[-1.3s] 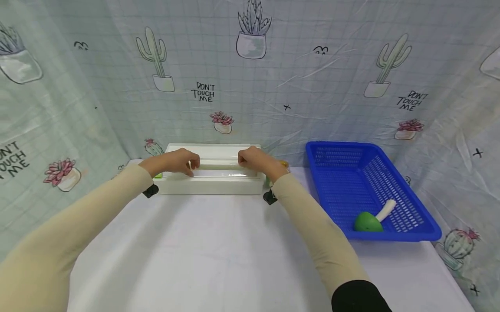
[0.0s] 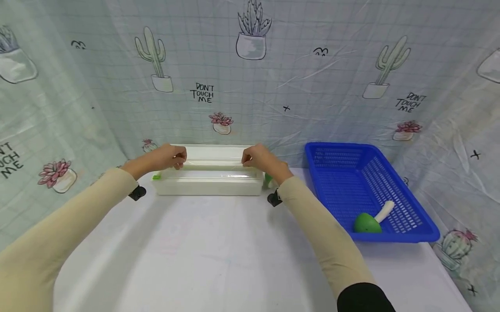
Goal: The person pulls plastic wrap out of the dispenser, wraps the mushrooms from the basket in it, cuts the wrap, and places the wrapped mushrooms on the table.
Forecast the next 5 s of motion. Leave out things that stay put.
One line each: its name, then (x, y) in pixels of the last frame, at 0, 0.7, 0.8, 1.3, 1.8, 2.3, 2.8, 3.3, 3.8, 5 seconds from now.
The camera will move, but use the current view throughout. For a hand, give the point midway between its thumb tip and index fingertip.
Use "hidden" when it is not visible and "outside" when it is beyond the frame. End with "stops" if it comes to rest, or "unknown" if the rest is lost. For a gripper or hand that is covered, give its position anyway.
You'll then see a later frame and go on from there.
sheet of clear plastic wrap: (213, 168) (211, 165) (212, 163) (211, 158) (211, 154) (209, 155) (208, 152) (205, 151) (201, 152) (200, 150)
left hand: (182, 162) (179, 153) (179, 151) (173, 144) (168, 138) (168, 138) (164, 135) (158, 134) (148, 139) (138, 133)
right hand: (242, 166) (241, 154) (242, 152) (246, 143) (254, 136) (240, 142) (241, 130) (244, 129) (243, 129) (246, 121)

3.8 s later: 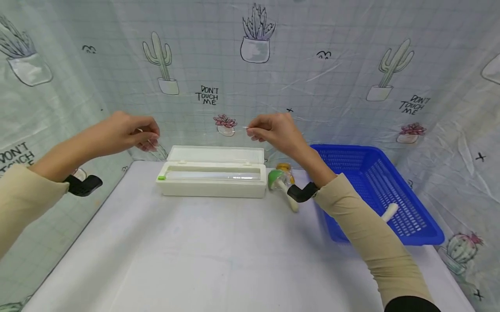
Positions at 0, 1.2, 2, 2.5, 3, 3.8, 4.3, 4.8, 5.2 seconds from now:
sheet of clear plastic wrap: (205, 153) (204, 151) (210, 215) (208, 226) (209, 228) stops
left hand: (155, 140) (145, 134) (162, 257) (171, 263) (168, 247) (167, 251) stops
right hand: (246, 131) (250, 122) (253, 250) (251, 272) (253, 273) (267, 282) (290, 265) (321, 230) (340, 215)

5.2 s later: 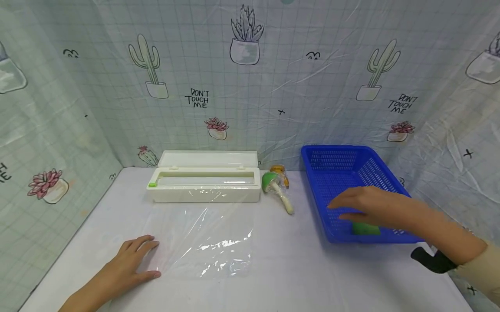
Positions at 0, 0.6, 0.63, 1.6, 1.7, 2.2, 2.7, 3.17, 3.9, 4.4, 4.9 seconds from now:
green-capped toy mushroom: (367, 227) (367, 227) (367, 227) (367, 209) (365, 201) (350, 179) (343, 185) (341, 169) (324, 174) (279, 192) (223, 216)
right hand: (334, 216) (354, 219) (355, 220) (358, 213) (354, 205) (341, 178) (332, 177) (327, 165) (310, 171) (268, 193) (213, 219)

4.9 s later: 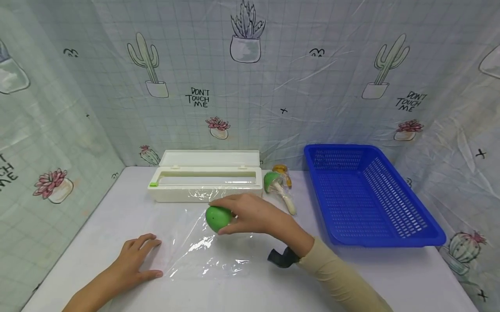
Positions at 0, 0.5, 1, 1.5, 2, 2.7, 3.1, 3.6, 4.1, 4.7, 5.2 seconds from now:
green-capped toy mushroom: (222, 219) (193, 233) (197, 234) (201, 234) (201, 234) (201, 234) (203, 227) (208, 212) stops
sheet of clear plastic wrap: (205, 238) (205, 238) (205, 238) (205, 238) (201, 240) (198, 231) (201, 220) (211, 211) stops
left hand: (160, 260) (160, 260) (159, 257) (156, 261) (148, 277) (144, 257) (154, 218) (166, 194) (168, 201) stops
right hand: (213, 221) (185, 238) (186, 236) (221, 256) (247, 270) (242, 254) (243, 221) (255, 205) (255, 209) (255, 209) (253, 206)

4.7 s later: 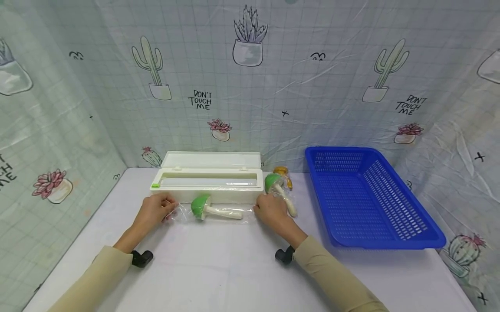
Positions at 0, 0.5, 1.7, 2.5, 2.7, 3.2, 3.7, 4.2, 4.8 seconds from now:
left hand: (173, 205) (172, 202) (176, 200) (182, 204) (178, 203) (158, 187) (163, 188) (163, 188) (166, 192)
right hand: (256, 211) (254, 207) (249, 200) (245, 211) (245, 213) (241, 216) (240, 217) (197, 187) (151, 187)

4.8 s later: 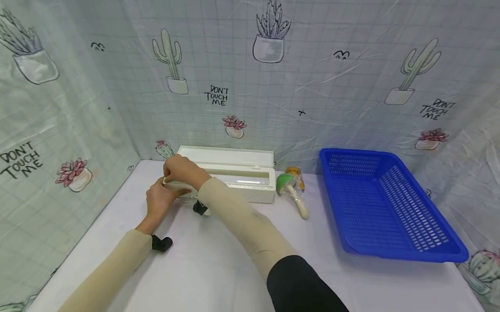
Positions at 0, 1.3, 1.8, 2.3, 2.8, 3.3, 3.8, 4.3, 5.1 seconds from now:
green-capped toy mushroom: (206, 211) (206, 211) (206, 211) (206, 211) (220, 220) (219, 220) (221, 219) (228, 220) (223, 218)
sheet of clear plastic wrap: (189, 201) (189, 201) (222, 206) (219, 209) (217, 218) (216, 220) (219, 215) stops
left hand: (178, 186) (174, 182) (185, 191) (190, 192) (207, 212) (209, 222) (209, 223) (214, 209) (210, 212)
right hand: (165, 181) (270, 190) (253, 202) (248, 210) (229, 235) (230, 231) (229, 216) stops

